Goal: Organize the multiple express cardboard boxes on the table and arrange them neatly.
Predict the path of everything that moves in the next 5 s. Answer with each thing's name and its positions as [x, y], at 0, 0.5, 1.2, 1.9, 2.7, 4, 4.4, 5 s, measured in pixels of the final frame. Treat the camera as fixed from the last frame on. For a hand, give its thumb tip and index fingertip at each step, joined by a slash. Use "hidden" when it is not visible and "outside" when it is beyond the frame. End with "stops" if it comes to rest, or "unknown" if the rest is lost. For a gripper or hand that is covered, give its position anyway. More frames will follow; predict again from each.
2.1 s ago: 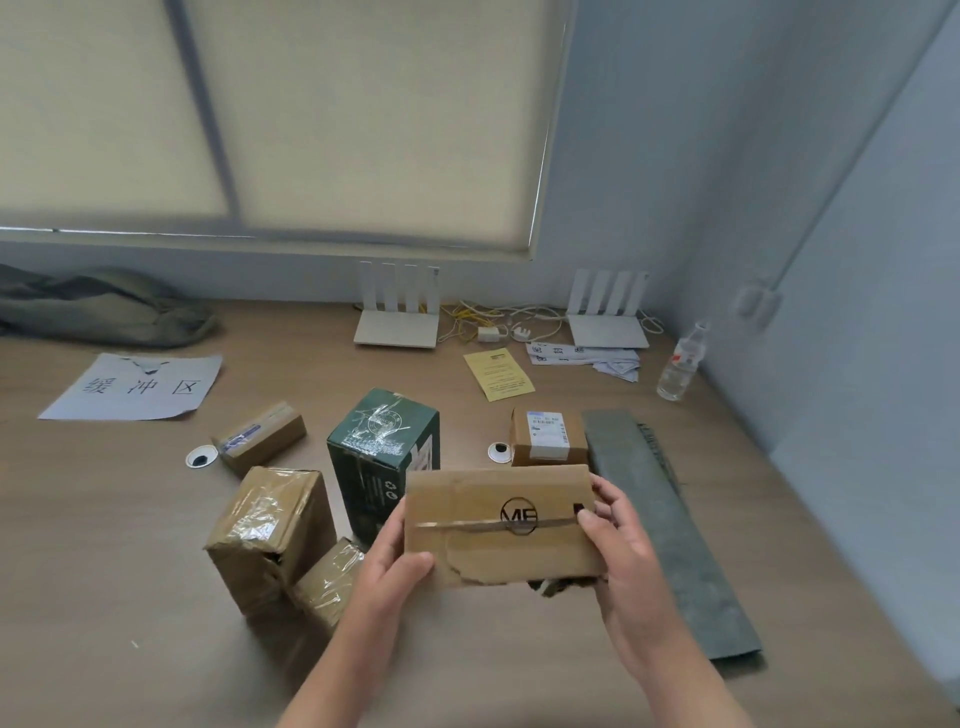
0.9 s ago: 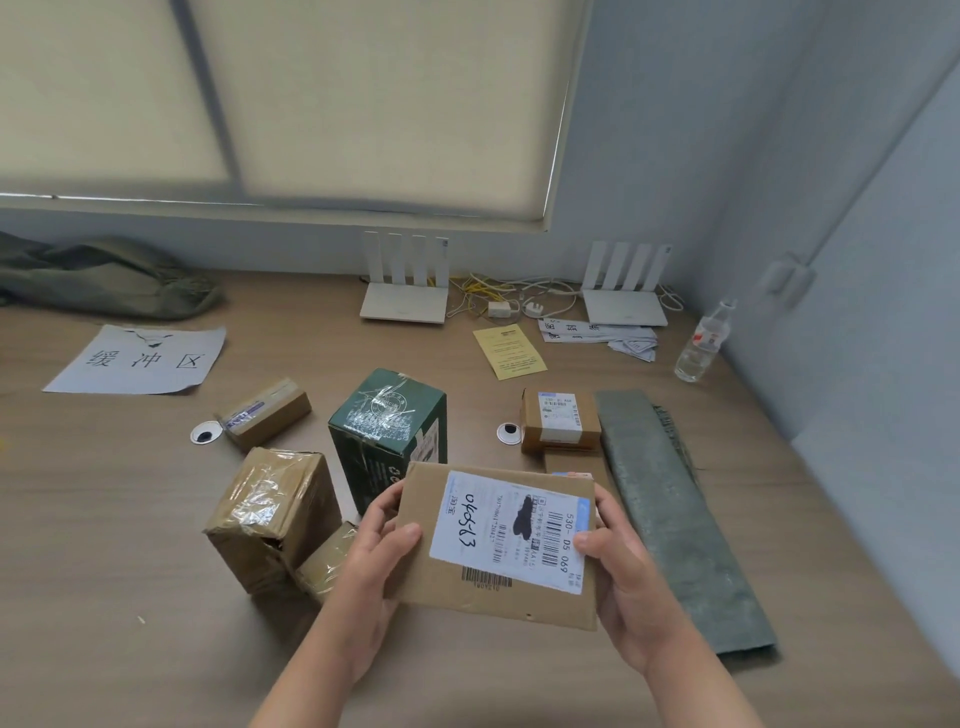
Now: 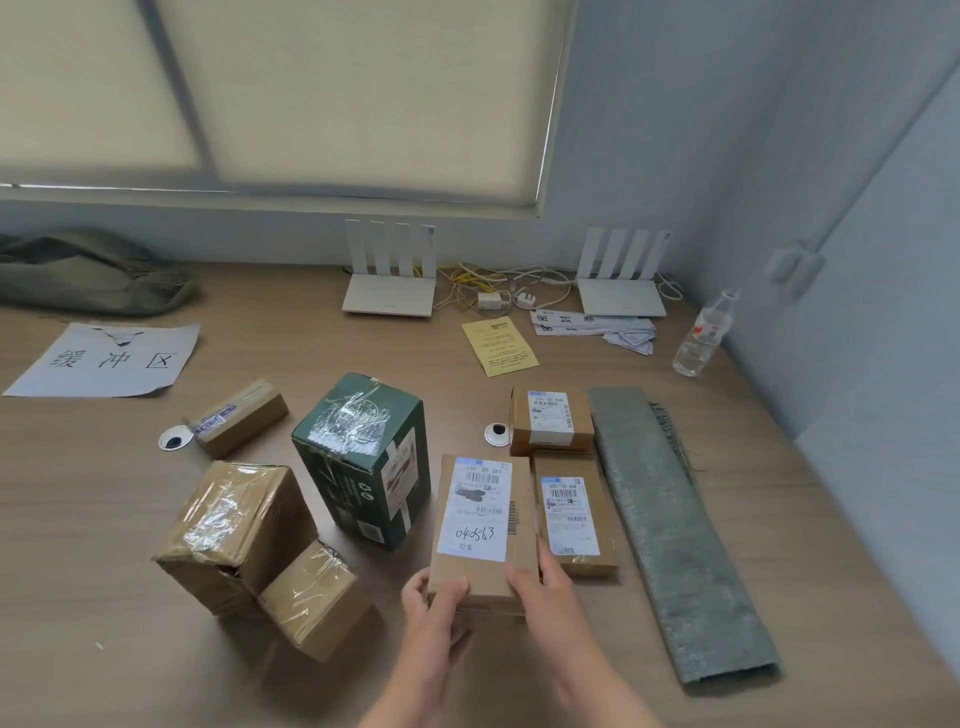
cardboard box marked 040563: [485, 533] [502, 496] [510, 485] [510, 478] stops
green box: [365, 458] [365, 458] [365, 458] [365, 458] [366, 445] [388, 505] [425, 595] [481, 669]
left hand: [469, 588]/[447, 571] [487, 536]/[478, 508] [503, 524]/[456, 502] [374, 526]/[329, 490] [360, 481]/[310, 416] [358, 492]/[334, 424] [401, 597]/[383, 534] [466, 700]/[453, 623]
right hand: [507, 569]/[506, 529] [529, 520]/[524, 493] [542, 505]/[559, 484] [438, 446]/[444, 406] [407, 419]/[394, 381] [411, 482]/[413, 419] [438, 636]/[462, 552] [493, 715]/[510, 638]

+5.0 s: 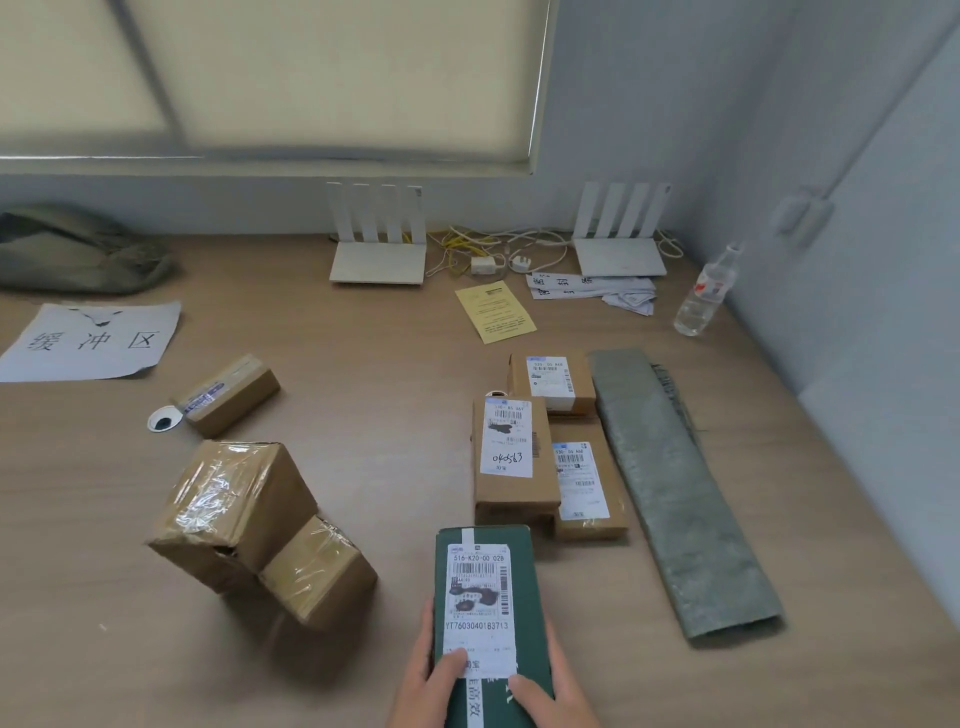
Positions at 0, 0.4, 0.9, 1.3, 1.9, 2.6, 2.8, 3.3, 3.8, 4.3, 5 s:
green box: [489, 638] [528, 625] [527, 611] stops
small brown cardboard box: [318, 572] [318, 572] [318, 572] [318, 572] [332, 613] [354, 544] [371, 583] [397, 521] [512, 519] [664, 552] [618, 565]
left hand: [475, 668]/[459, 593] [510, 613]/[489, 556] [443, 622]/[431, 575] [274, 642]/[255, 606] [291, 623]/[287, 592] [282, 591]/[301, 552] [286, 582]/[316, 555] [355, 528]/[351, 479] [486, 505]/[473, 469] [639, 554]/[645, 507] [625, 603]/[590, 569]
right hand: [503, 681]/[517, 606] [545, 641]/[559, 583] [562, 580]/[569, 531] [362, 578]/[360, 524] [350, 581]/[338, 591] [358, 545]/[401, 484] [404, 519]/[409, 494] [424, 538]/[433, 498] [533, 538]/[525, 513] [683, 553]/[667, 531] [636, 573]/[621, 545]

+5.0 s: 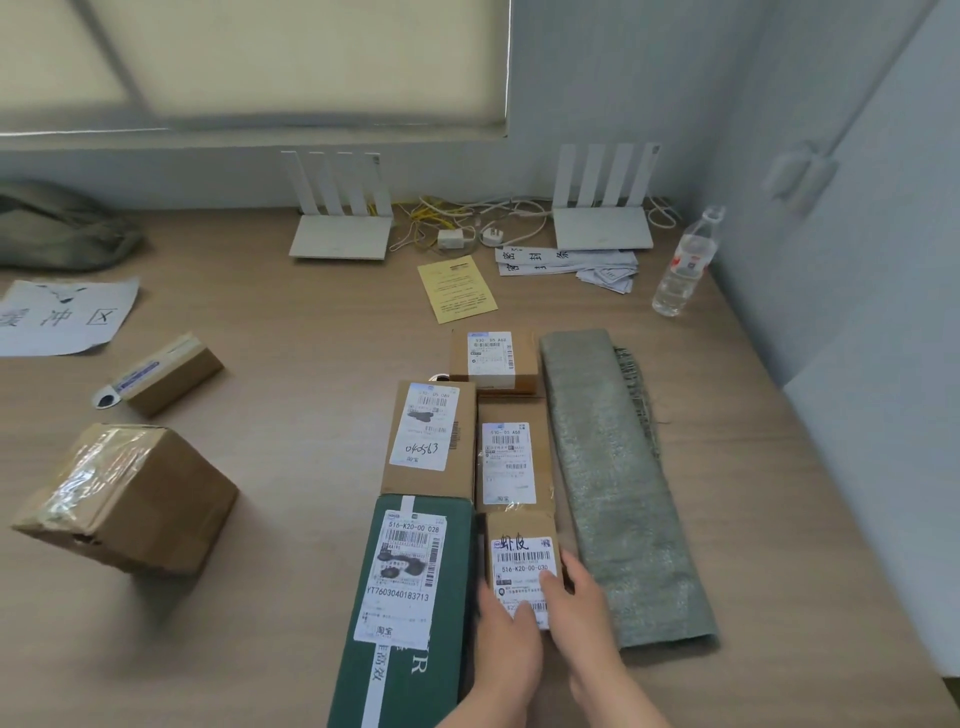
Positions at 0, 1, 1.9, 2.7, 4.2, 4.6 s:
crumpled taped box marked 7786: [129, 498] [129, 498] [129, 498] [120, 516] [132, 472] [174, 481]
left hand: [525, 611]/[500, 571] [378, 604]/[332, 560] [268, 577]/[250, 516] outside outside outside/[24, 509]
right hand: [543, 579]/[532, 548] [539, 600]/[536, 566] [424, 555]/[438, 504] [40, 519]/[30, 487] outside/[39, 474] [46, 520]/[129, 478]

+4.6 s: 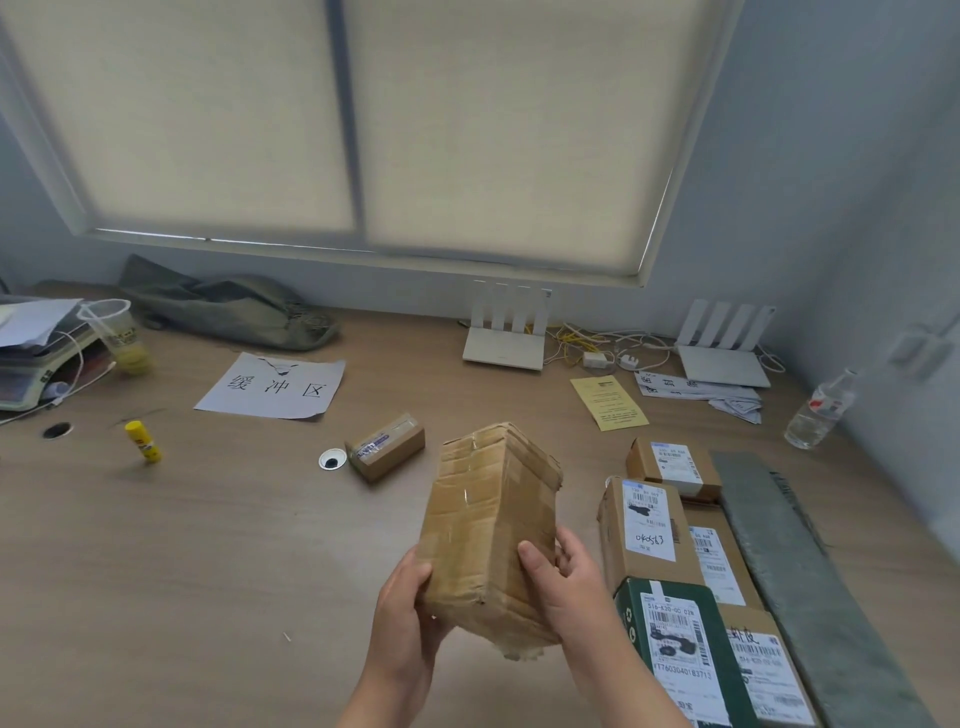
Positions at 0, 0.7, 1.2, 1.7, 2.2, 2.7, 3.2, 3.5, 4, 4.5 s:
crumpled taped box marked 7786: [489, 537] [495, 542] [489, 551] [495, 556] [512, 568] [517, 556] [552, 529] [561, 531] [575, 527] [579, 530]
left hand: [435, 564]/[459, 539] [458, 559]/[461, 534] [445, 544]/[456, 539] [449, 561]/[459, 525] [448, 553]/[473, 541] [484, 555]/[492, 522] [534, 528]/[537, 506] [559, 538]/[548, 512] [585, 546]/[560, 511] [522, 503]/[491, 474]
right hand: [513, 547]/[530, 525] [540, 530]/[524, 518] [545, 545]/[533, 523] [529, 559]/[527, 532] [542, 579]/[547, 531] [546, 562]/[545, 530] [580, 527]/[589, 494] [586, 523]/[595, 502] [599, 521]/[611, 506] [543, 498]/[543, 477]

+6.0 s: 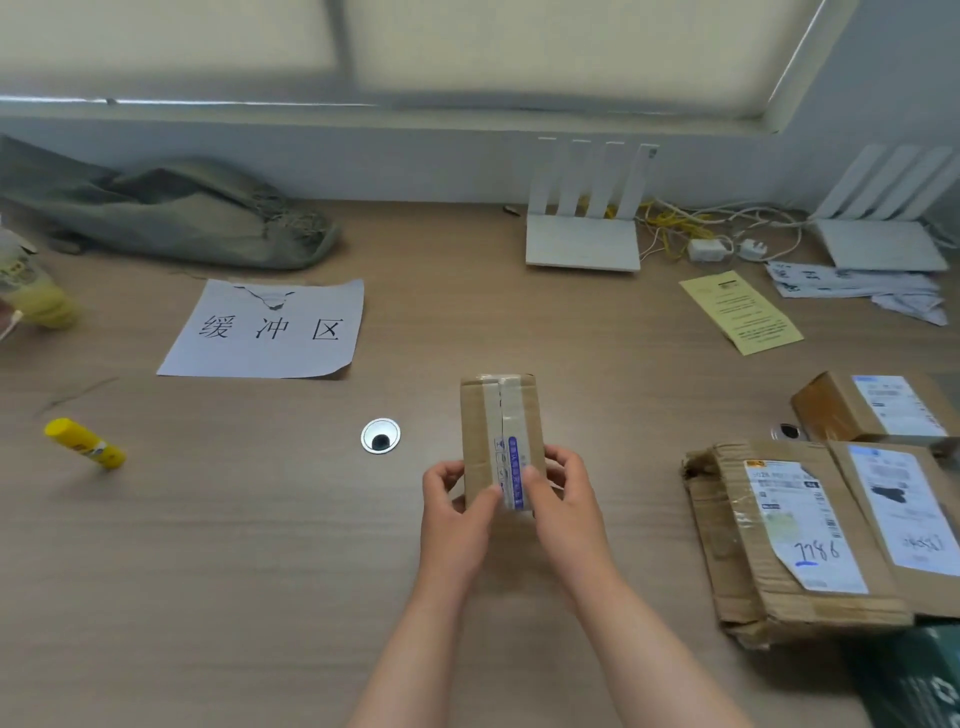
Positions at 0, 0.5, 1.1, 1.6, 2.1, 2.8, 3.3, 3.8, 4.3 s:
slim box with blue-printed tape: [501, 443] [687, 556] outside outside outside [897, 524] [833, 381] [766, 388] [742, 416]
left hand: [499, 490]/[473, 469] [745, 693]/[698, 552] outside outside outside outside/[866, 427] [838, 371]/[801, 392] [763, 375]/[759, 381] [734, 414]/[721, 426]
right hand: [527, 467]/[531, 449] [792, 640]/[774, 562] outside outside outside outside outside/[939, 366] [844, 365]/[840, 378] [836, 404]/[834, 400]

